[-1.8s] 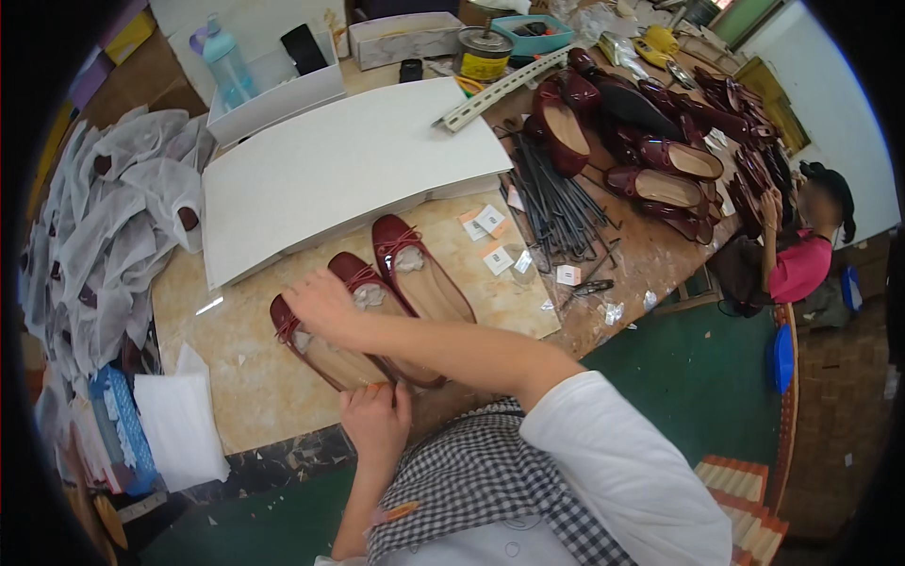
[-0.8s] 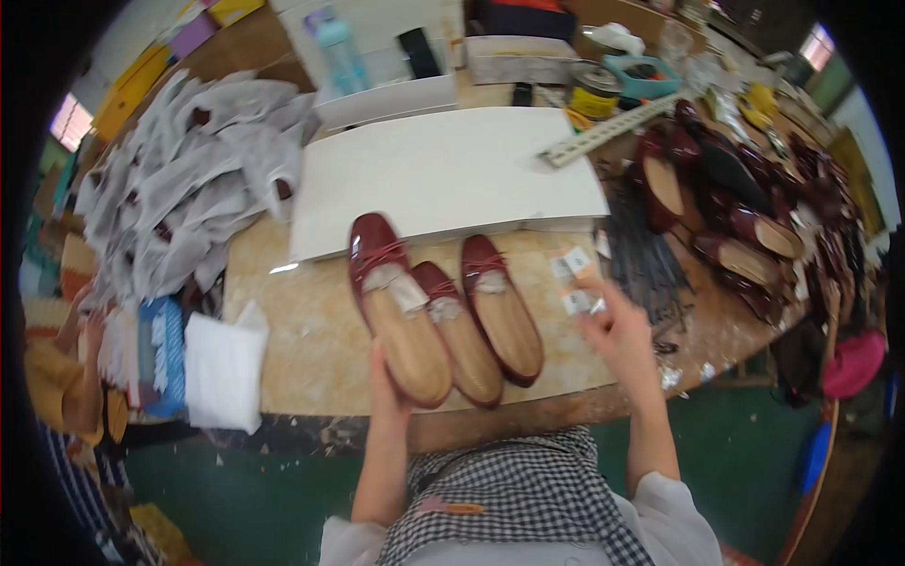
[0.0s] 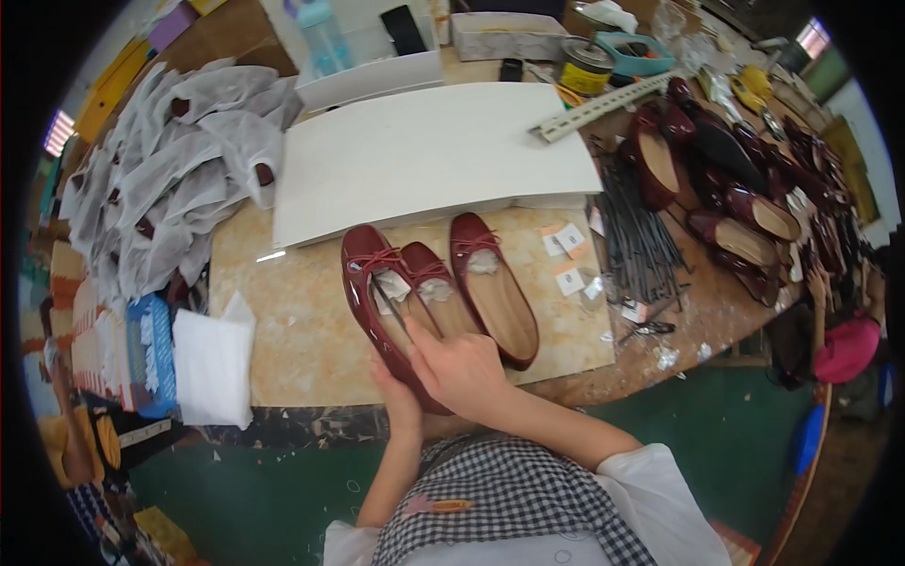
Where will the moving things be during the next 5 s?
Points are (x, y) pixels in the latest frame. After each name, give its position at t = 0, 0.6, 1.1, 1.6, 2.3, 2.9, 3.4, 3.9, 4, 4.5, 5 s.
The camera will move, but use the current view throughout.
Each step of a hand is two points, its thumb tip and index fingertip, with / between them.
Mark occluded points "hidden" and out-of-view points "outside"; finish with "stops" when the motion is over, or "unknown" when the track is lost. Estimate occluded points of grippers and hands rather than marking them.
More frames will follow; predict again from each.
burgundy ballet flat with bow: (387, 311) (314, 357) stops
burgundy ballet flat with bow: (441, 304) (422, 332) (401, 299) (400, 319) (360, 337) (360, 337) (360, 337) (360, 337) (360, 337) (360, 337) (279, 351)
burgundy ballet flat with bow: (493, 290) (493, 290) (493, 290) (493, 290) (483, 305) (431, 295) (455, 322) (447, 347) (448, 349) (444, 336) (287, 374)
burgundy ballet flat with bow: (653, 158) (653, 158) (653, 158) (653, 158) (653, 158) (653, 158) (653, 158) (653, 158) (653, 158) (653, 158) (635, 160)
thin black plastic shoe stick: (394, 310) (307, 368) (307, 368) (307, 368) (307, 368) (307, 368) (307, 368) (307, 368) (307, 368) hidden hidden
thin black plastic shoe stick: hidden (653, 242) (446, 314) (409, 315) (361, 351) stops
thin black plastic shoe stick: hidden hidden hidden hidden (678, 265) (464, 291) (470, 328) hidden hidden hidden hidden
left hand: (363, 359)/(389, 332) (399, 338)/(394, 312) (379, 330)/(399, 308) (381, 359)/(406, 332) (470, 313)/(455, 283) (414, 326)/(421, 296) (448, 345)/(440, 318) (439, 340)/(495, 323) (441, 341)/(504, 326) (416, 359)/(414, 330) (265, 370)/(253, 342)
right hand: (421, 352)/(414, 322) (651, 256)/(659, 257) (486, 356)/(477, 327) (429, 355)/(424, 322) (677, 288)/(685, 282) (491, 334)/(484, 307) (489, 347)/(481, 318) (539, 326)/(531, 308) (538, 327)/(529, 310) (555, 314)/(547, 296) (656, 185)/(649, 172)

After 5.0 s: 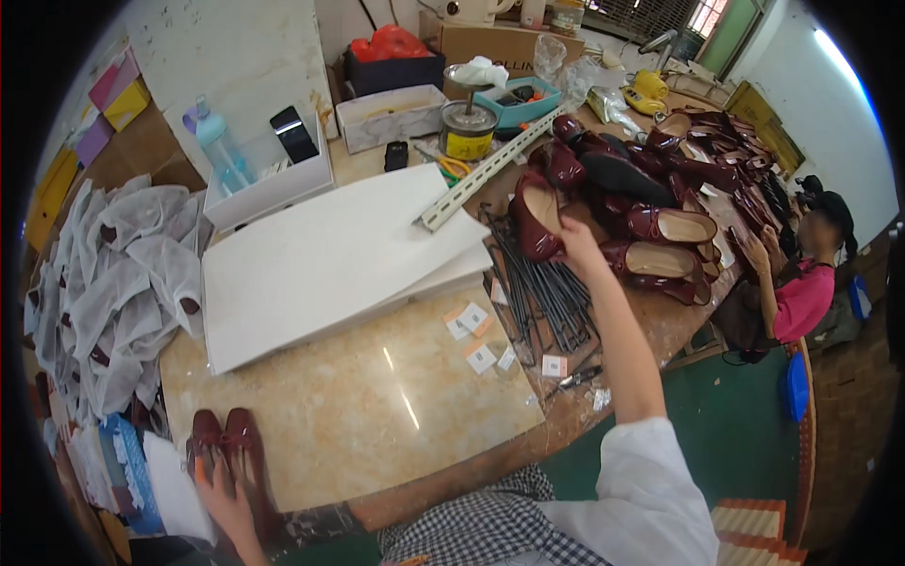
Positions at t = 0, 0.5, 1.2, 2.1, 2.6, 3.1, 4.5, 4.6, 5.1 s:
burgundy ballet flat with bow: (242, 460) (220, 469) stops
burgundy ballet flat with bow: (537, 215) (334, 425) (345, 416) (299, 472) (296, 479) (306, 468) (305, 446) stops
burgundy ballet flat with bow: (563, 166) (577, 163) (393, 391) (357, 440) (358, 436) (335, 428) (365, 420) stops
burgundy ballet flat with bow: hidden (555, 203) (567, 189) (457, 356) (465, 353) (435, 383) (424, 394) (426, 390) (433, 394)
white tissue paper: (339, 262) (339, 262) (339, 262) (339, 262) (339, 262) (339, 262) (479, 374) (453, 423) (425, 374)
left hand: (234, 478)/(217, 454) (329, 442)/(296, 407) (388, 430)/(346, 410) (348, 475)/(351, 448) (337, 477)/(340, 450) (326, 455)/(320, 431) (455, 442)/(450, 421) (478, 467)/(467, 456) (490, 464)/(477, 462)
right hand: (563, 234)/(555, 222) (571, 180)/(581, 165) (535, 202)/(547, 185) (541, 372)/(530, 375) (557, 367)/(532, 364) (472, 451)/(487, 450) (457, 415)/(448, 372) (464, 420)/(438, 394) (424, 369)/(419, 330)

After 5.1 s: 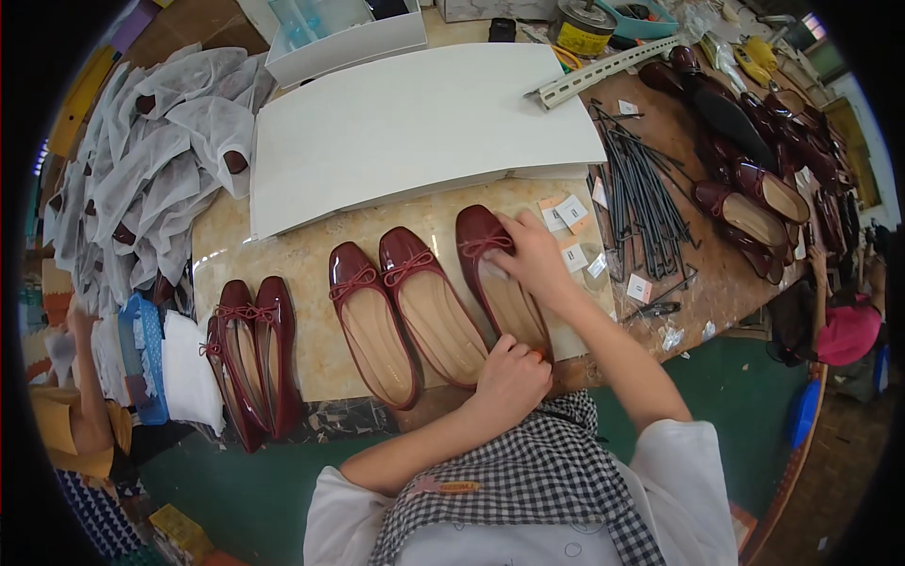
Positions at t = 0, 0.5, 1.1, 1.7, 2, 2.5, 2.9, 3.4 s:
burgundy ballet flat with bow: (434, 308) (434, 308) (434, 308) (413, 310) (386, 300) stops
white tissue paper: (421, 130) (406, 125) (446, 344) (417, 293) hidden hidden hidden (425, 271)
white tissue paper: hidden hidden (406, 130) (406, 130) (406, 130) (427, 135) (426, 325) (371, 304)
left hand: (547, 377)/(532, 373) (413, 140)/(401, 116) (412, 303)/(395, 263) (498, 376)/(484, 375) (463, 287)/(446, 288) (480, 214)/(466, 204) (412, 327)/(394, 304) (444, 379)/(435, 379)
right hand: (495, 259)/(497, 215) (542, 298)/(543, 258) (466, 354)/(448, 275) (428, 293)/(417, 250) (436, 279)/(427, 234) (539, 296)/(535, 251) (463, 354)/(444, 289) (375, 313)/(367, 303)

